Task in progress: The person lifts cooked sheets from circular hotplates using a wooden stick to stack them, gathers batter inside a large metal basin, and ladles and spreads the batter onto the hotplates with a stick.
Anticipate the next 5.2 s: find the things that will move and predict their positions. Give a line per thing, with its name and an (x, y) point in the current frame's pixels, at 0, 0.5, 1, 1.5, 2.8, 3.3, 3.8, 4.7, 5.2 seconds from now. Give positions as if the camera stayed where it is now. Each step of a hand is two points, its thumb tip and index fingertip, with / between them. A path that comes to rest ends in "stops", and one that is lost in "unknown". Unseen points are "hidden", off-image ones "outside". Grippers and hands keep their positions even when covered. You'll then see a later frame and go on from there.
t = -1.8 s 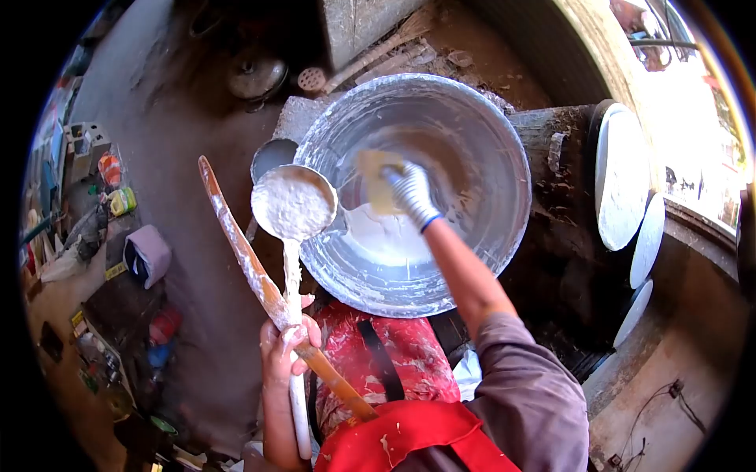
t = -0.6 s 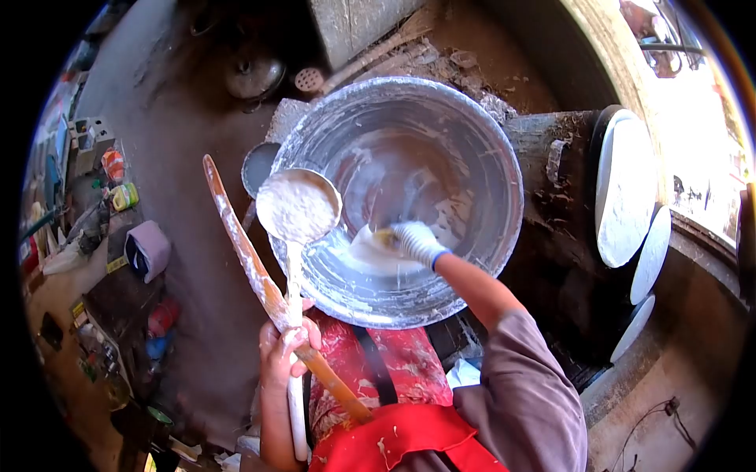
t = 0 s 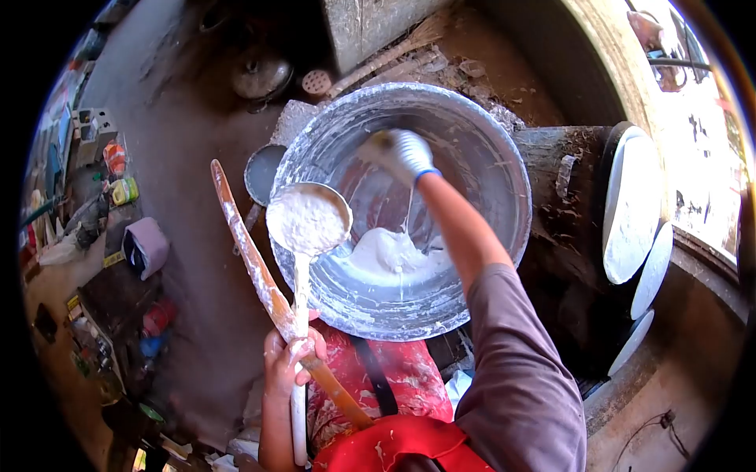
long-handled metal ladle: (302, 257) (306, 263) (299, 270) (274, 289) (352, 269) (372, 261) (349, 248) (453, 343) (418, 350)
flat wooden spreading stick: (275, 303) (281, 317) (274, 322) (253, 344) (402, 335) (470, 334) (467, 325) (480, 431) (507, 455)
yellow plastic scraper: (376, 146) (468, 182) (407, 244) (414, 244) (251, 186) stops
left hand: (309, 341)/(316, 312) (308, 350)/(318, 320) (302, 357)/(313, 328) (283, 377)/(292, 344) (330, 300)/(335, 305) (373, 283)/(371, 286) (350, 259)/(348, 262) (417, 365)/(427, 360) (397, 359)/(407, 357)
right hand: (375, 153)/(382, 143) (475, 193)/(476, 183) (414, 254)/(414, 239) (426, 260)/(426, 243) (390, 425)/(394, 402) (475, 372)/(476, 355) (465, 361)/(469, 344) outside outside

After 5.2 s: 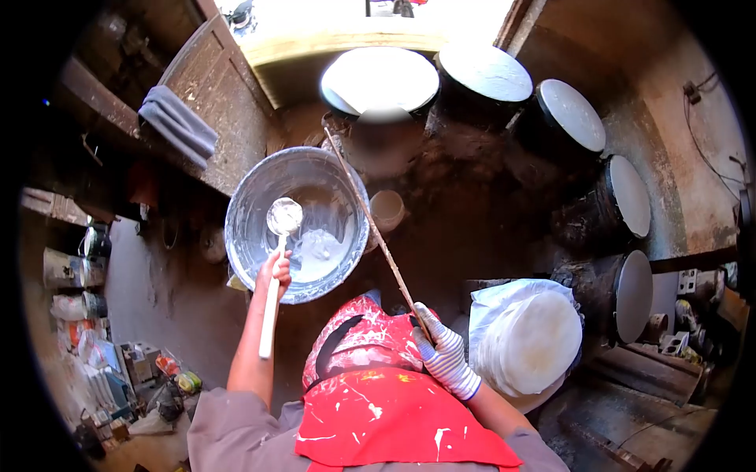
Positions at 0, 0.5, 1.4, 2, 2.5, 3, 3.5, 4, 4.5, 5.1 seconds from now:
long-handled metal ladle: (282, 240) (399, 195) (663, 302) (649, 307) (658, 303) (667, 296) (665, 282) (664, 278) (659, 269) (655, 256)
flat wooden spreading stick: (378, 234) (499, 260) (645, 330) (629, 320) (638, 307) (634, 311) (640, 314) (651, 303) (651, 299) (646, 311)
left hand: (275, 250)/(289, 252) (373, 202)/(388, 212) (661, 295)/(657, 303) (647, 305)/(644, 306) (653, 294)/(657, 299) (661, 287)/(664, 290) (659, 274)/(659, 277) (657, 271)/(659, 272) (654, 267)/(652, 268) (654, 252)/(649, 255)
right hand: (418, 333)/(423, 306) (465, 331)/(461, 328) (616, 342)/(622, 348) (612, 307)/(616, 317) (623, 281)/(628, 294) (626, 285)/(624, 297) (630, 292)/(629, 303) (640, 287)/(638, 297) (639, 294)/(636, 300) (636, 317)/(633, 321)

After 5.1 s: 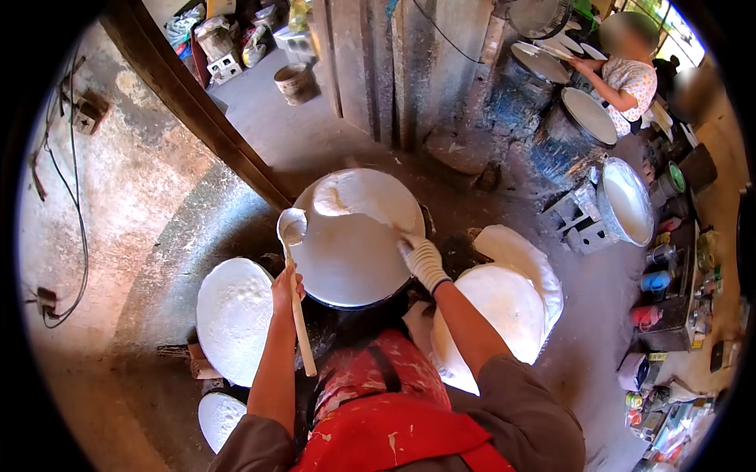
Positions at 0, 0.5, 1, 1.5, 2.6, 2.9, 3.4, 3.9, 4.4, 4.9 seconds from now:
long-handled metal ladle: (288, 251) (286, 267) (275, 278) (272, 286) (280, 303) (282, 307) (257, 316) (255, 351) (266, 354) (281, 345)
flat wooden spreading stick: (372, 216) (351, 215) (342, 235) (336, 239) (360, 233) (380, 232) (353, 288) (342, 309) (367, 314) (377, 317)
left hand: (289, 264)/(296, 267) (285, 284)/(295, 283) (276, 302)/(286, 296) (274, 312)/(283, 306) unknown
right hand: (401, 243)/(400, 236) (386, 237)/(385, 229) (390, 253)/(385, 244) (388, 243)/(381, 237) (411, 249)/(405, 242) (433, 260)/(429, 247) (389, 351)/(387, 333) (346, 348)/(345, 341) (385, 358)/(379, 361) (396, 354)/(396, 362)

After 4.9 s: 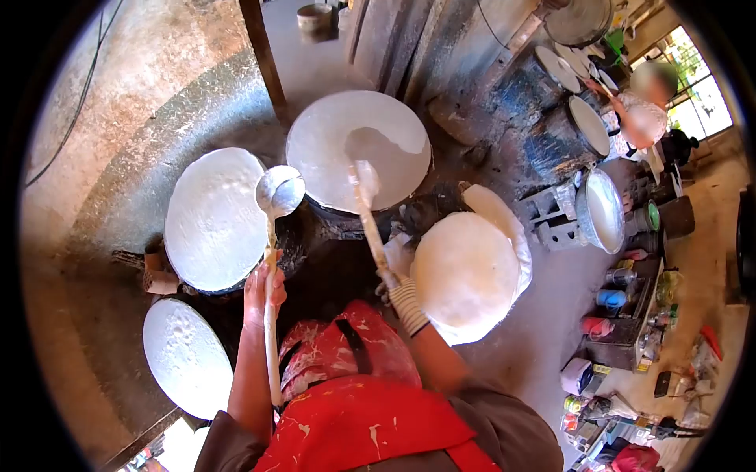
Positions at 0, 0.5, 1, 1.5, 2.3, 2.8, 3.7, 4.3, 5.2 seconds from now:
long-handled metal ladle: (272, 224) (313, 216) (329, 218) (341, 213) (323, 216) (326, 212) (314, 210) (316, 209) (323, 174)
flat wooden spreading stick: (370, 227) (406, 203) (427, 186) (390, 231) (420, 145) (402, 152) (418, 166) (399, 179) (419, 178)
left hand: (263, 263)/(277, 254) (307, 255)/(320, 245) (324, 257)/(336, 247) (333, 252)/(344, 243) (316, 258)/(329, 248) (314, 252)/(329, 243) (303, 251)/(319, 239) (308, 249)/(323, 239) (319, 181)/(323, 189)
right hand: (383, 267)/(378, 281) (420, 250)/(412, 266) (455, 218)/(449, 230) (437, 259)/(433, 266) (442, 176)/(442, 185) (416, 204)/(418, 182) (417, 213)/(419, 203) (408, 216)/(410, 205) (451, 216)/(442, 219)

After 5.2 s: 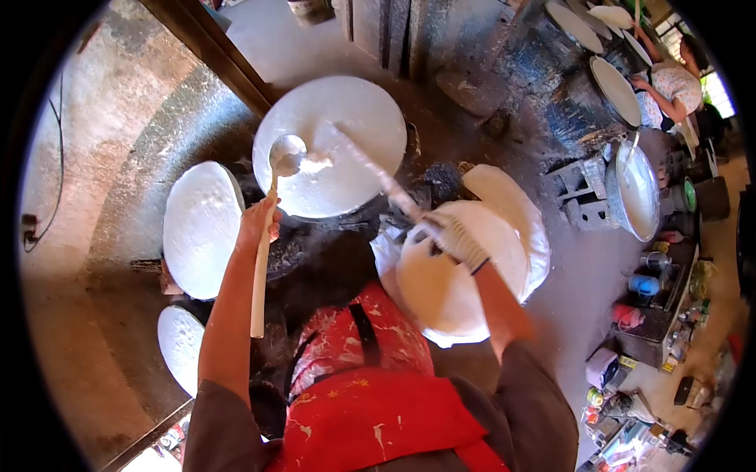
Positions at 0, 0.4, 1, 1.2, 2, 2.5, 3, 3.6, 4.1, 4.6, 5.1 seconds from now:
long-handled metal ladle: (274, 185) (265, 192) (224, 263) (242, 301) (284, 352) outside outside outside outside outside outside
flat wooden spreading stick: (380, 176) (319, 235) (342, 224) (297, 179) (279, 241) outside outside outside outside outside outside
round white cooked sheet: hidden hidden (158, 455) (158, 455) (158, 455) (158, 455) outside outside outside (428, 343) (444, 332)
left hand: (269, 195)/(279, 201) (257, 194)/(274, 187) (222, 297)/(235, 285) (243, 338)/(256, 325) (295, 379)/(305, 363) outside outside outside outside outside outside/(401, 471)
right hand: (419, 220)/(416, 220) (359, 301)/(357, 279) (356, 249)/(357, 232) (354, 220)/(345, 202) (355, 261)/(358, 262) outside outside outside (446, 468)/(437, 452) (450, 332)/(449, 316) (440, 347)/(432, 335)

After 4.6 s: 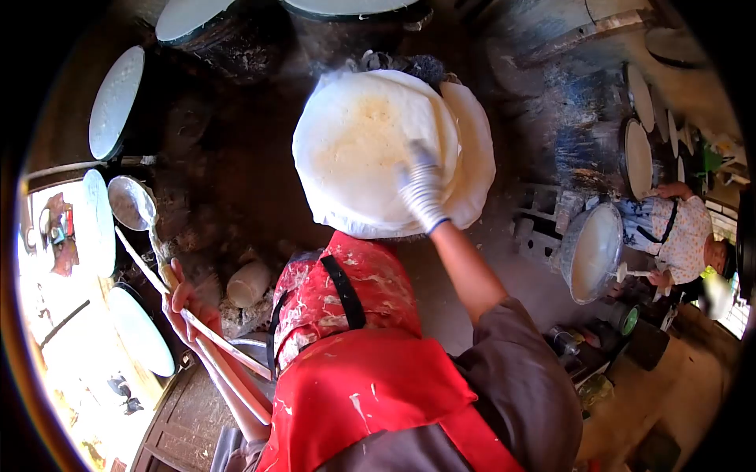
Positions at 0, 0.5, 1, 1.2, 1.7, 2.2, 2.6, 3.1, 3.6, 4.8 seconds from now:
long-handled metal ladle: (156, 242) (185, 303) (265, 384) (295, 400) (312, 391) (324, 379) (318, 373) (308, 386) (289, 377) (251, 404)
flat wooden spreading stick: (187, 314) (216, 338) (230, 385) (247, 317) (261, 293) (289, 379) (295, 381) (273, 362) (277, 375) (202, 367)
round white cooked sheet: (369, 147) (392, 167) (392, 167) (392, 167) (392, 167) hidden hidden hidden hidden hidden
left hand: (165, 296)/(176, 262) (208, 331)/(210, 305) (280, 393)/(281, 380) (309, 408)/(308, 396) (325, 399)/(324, 388) (323, 378)/(328, 375) (321, 372)/(327, 370) (310, 386)/(315, 381) (295, 380)/(291, 372) (263, 409)/(261, 395)
right hand: (400, 166)/(412, 145) (374, 188)/(376, 165) (265, 393)/(269, 380) (267, 319)/(270, 303) (265, 279)/(263, 280) (294, 376)/(294, 369) (301, 376)/(299, 373) (283, 358)/(281, 352) (283, 358)/(276, 356) (229, 344)/(213, 344)

